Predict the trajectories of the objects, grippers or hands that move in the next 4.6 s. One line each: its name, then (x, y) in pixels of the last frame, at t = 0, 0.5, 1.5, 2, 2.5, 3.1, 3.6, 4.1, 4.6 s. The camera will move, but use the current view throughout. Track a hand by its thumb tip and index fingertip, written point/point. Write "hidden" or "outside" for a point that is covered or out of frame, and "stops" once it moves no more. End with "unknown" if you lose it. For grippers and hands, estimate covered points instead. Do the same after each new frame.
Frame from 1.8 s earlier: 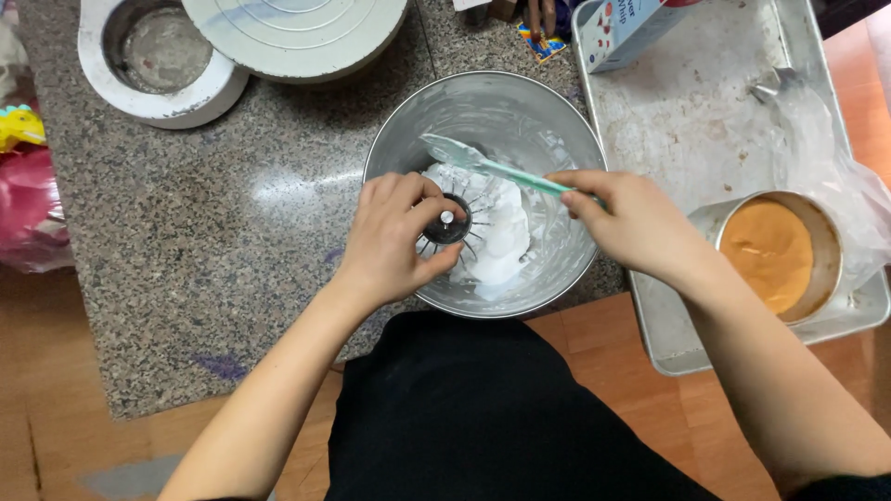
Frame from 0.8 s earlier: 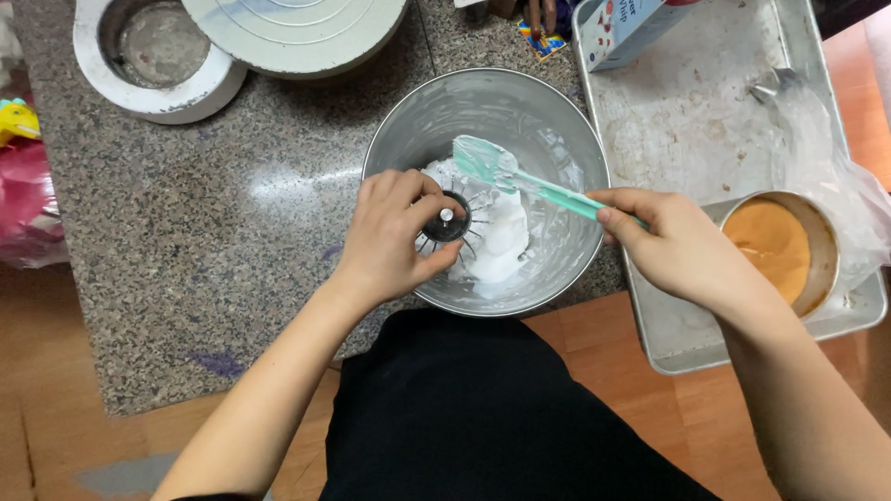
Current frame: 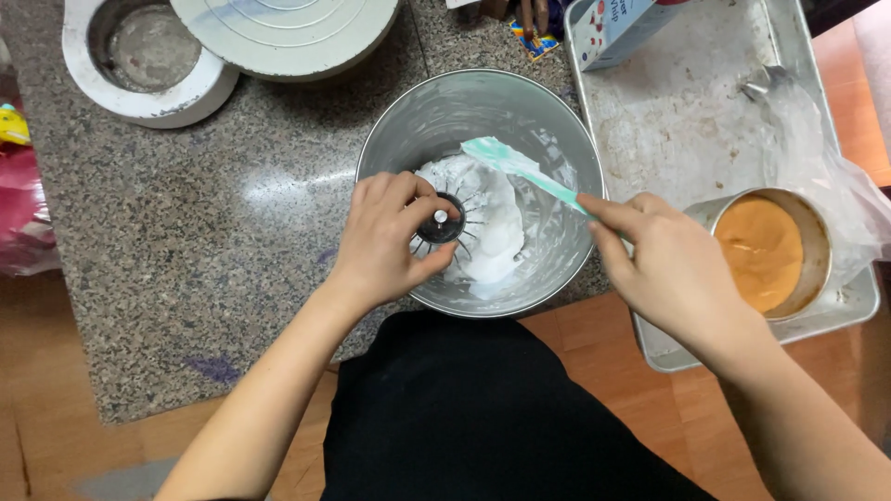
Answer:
mint green spatula: (546, 182) (561, 212) (539, 207) (732, 152) outside outside outside outside outside
wire whisk attachment: (443, 223) (444, 221) (442, 218) (424, 216) (432, 203) stops
clear plastic piping bag: (817, 164) (817, 164) (817, 164) (817, 164) (817, 164) (830, 161) (822, 117) (856, 108) (883, 95)
left hand: (450, 248)/(449, 218) (453, 248)/(453, 217) (456, 243)/(457, 213) (462, 244)/(462, 189) (599, 240)/(615, 155) (726, 251)/(759, 193) (722, 256)/(744, 206) (767, 258)/(802, 208) (807, 281)/(858, 236)
right hand: (598, 231)/(582, 206) (619, 257)/(604, 235) (558, 250)/(548, 223) (706, 246)/(717, 210) outside outside (870, 132)/(853, 139) outside outside

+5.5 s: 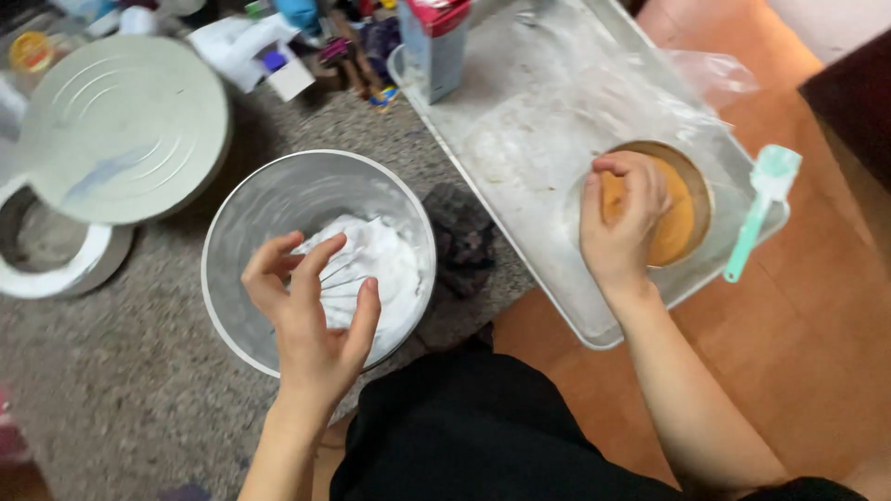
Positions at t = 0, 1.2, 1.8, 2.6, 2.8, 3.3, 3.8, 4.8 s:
steel mixing bowl: (319, 262) outside outside outside outside outside outside outside
round cake turntable: (123, 128) (123, 128) (123, 128) (68, 128) (43, 124) (49, 182) (14, 205) (14, 205)
left hand: (370, 283)/(339, 243) outside outside outside outside outside outside outside
right hand: (594, 178)/(608, 167) outside outside outside outside outside outside outside

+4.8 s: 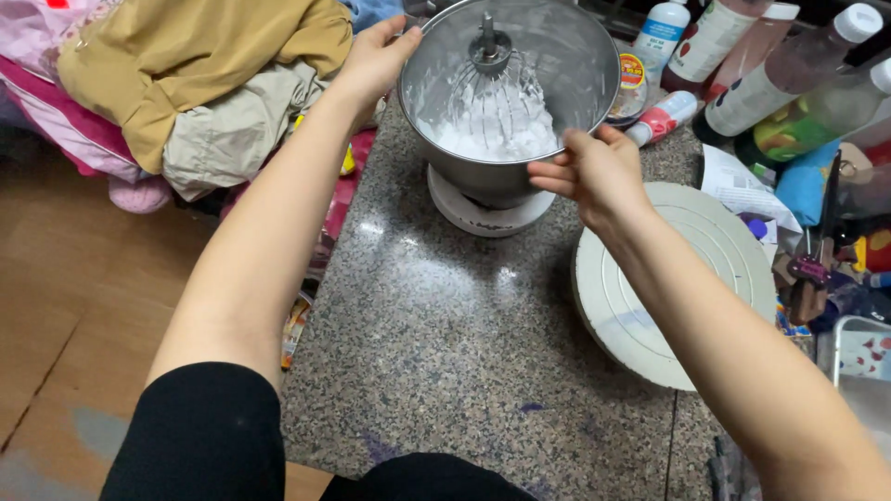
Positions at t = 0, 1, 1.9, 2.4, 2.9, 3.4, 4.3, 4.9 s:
steel mixing bowl: (508, 90) (530, 106) (520, 121) (525, 113) (518, 115) stops
wire whisk attachment: (494, 86) (494, 86) (494, 86) (494, 86) (494, 86) (529, 81) (531, 86) (552, 29)
left hand: (416, 34)/(401, 16) (412, 66)/(415, 73) (426, 122)/(430, 90) (432, 77)/(437, 59) (427, 82)/(429, 63) (424, 81)/(425, 59) (494, 105)/(502, 91) (491, 39)/(506, 24)
right hand: (569, 130)/(570, 128) (547, 168)/(533, 177) (622, 105)/(611, 110) (622, 123)/(621, 101) (590, 112)/(615, 77) (512, 110)/(553, 94) (503, 123)/(521, 73) (517, 50)/(552, 13)

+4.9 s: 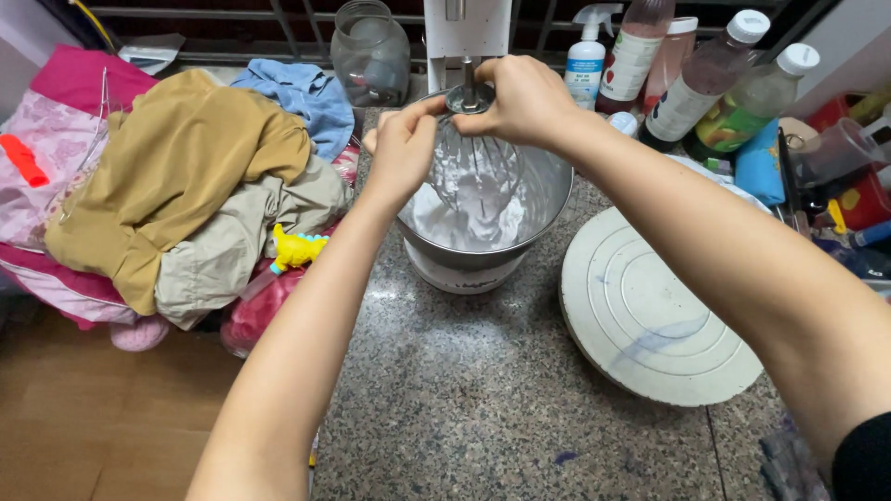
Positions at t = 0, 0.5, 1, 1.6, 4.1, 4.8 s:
wire whisk attachment: (473, 150) (463, 134) (468, 140) (457, 134) (435, 235) (435, 235)
white stand mixer: (466, 35) (466, 35) (466, 35) (466, 35) (463, 14) (498, 48)
left hand: (433, 119)/(444, 101) (419, 75)/(433, 62) (427, 89)/(445, 63) (421, 78)/(443, 65) (421, 122)/(413, 130) (411, 109)/(405, 129)
right hand: (460, 124)/(484, 79) (444, 81)/(486, 68) (451, 84)/(458, 72) (444, 83)/(455, 67) outside (410, 190)/(476, 109)

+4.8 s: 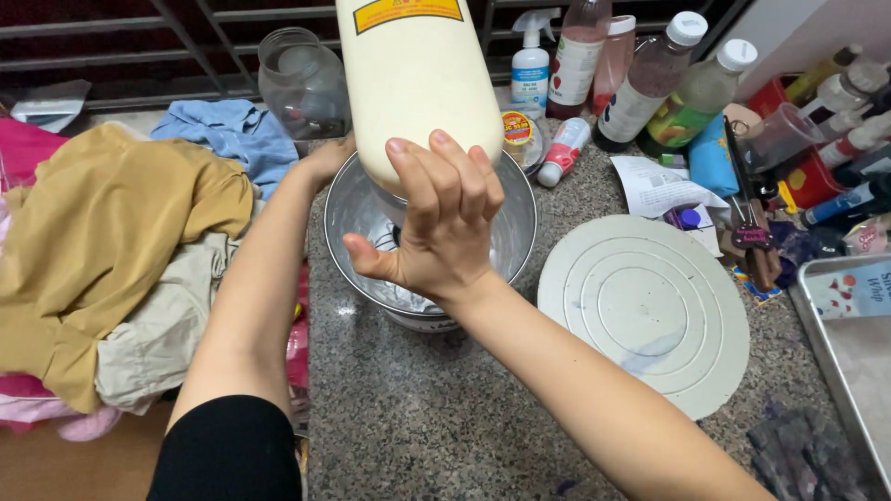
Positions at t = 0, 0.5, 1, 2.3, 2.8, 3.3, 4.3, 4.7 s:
dark patterned cloth: (805, 454) (805, 454) (805, 454) (805, 454) (840, 438) (867, 452) (788, 390) (655, 420)
white stand mixer: (418, 84) (447, 104) (428, 105) hidden (449, 133) (509, 282) stops
right hand: (344, 233)/(398, 149) (399, 220)/(442, 158) (515, 125)/(497, 135) (567, 155)/(553, 157) (814, 459)/(848, 436) (887, 434)/(874, 443) (791, 376)/(789, 348) (622, 420)/(620, 382)

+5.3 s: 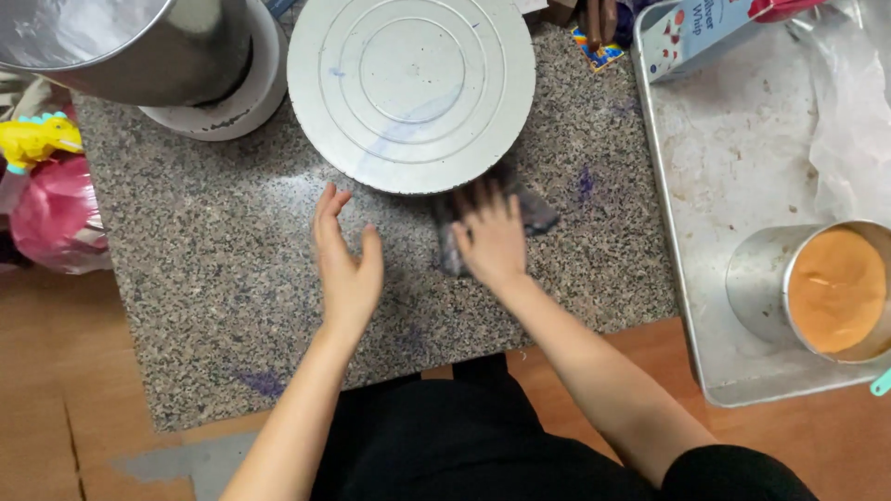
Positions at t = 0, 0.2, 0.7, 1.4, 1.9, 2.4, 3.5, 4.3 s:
round cake turntable: (411, 77) (411, 77) (408, 42) (431, 194) (428, 233) (397, 243) hidden hidden
dark patterned cloth: (490, 223) (485, 281) (583, 134) (578, 95) (578, 95) (578, 95) hidden hidden
left hand: (363, 228)/(339, 194) (418, 211)/(404, 155) (417, 151)/(432, 92) (433, 290)/(457, 240) (420, 321)/(450, 287) (418, 422)/(411, 381) (482, 355)/(471, 330) (487, 337)/(476, 312)
right hand: (452, 222)/(459, 188) (473, 306)/(461, 278) (558, 139)/(565, 101) (570, 128)/(564, 112) (554, 340)/(563, 311) (558, 422)/(558, 403) (539, 299)/(531, 298) (531, 242)/(526, 246)

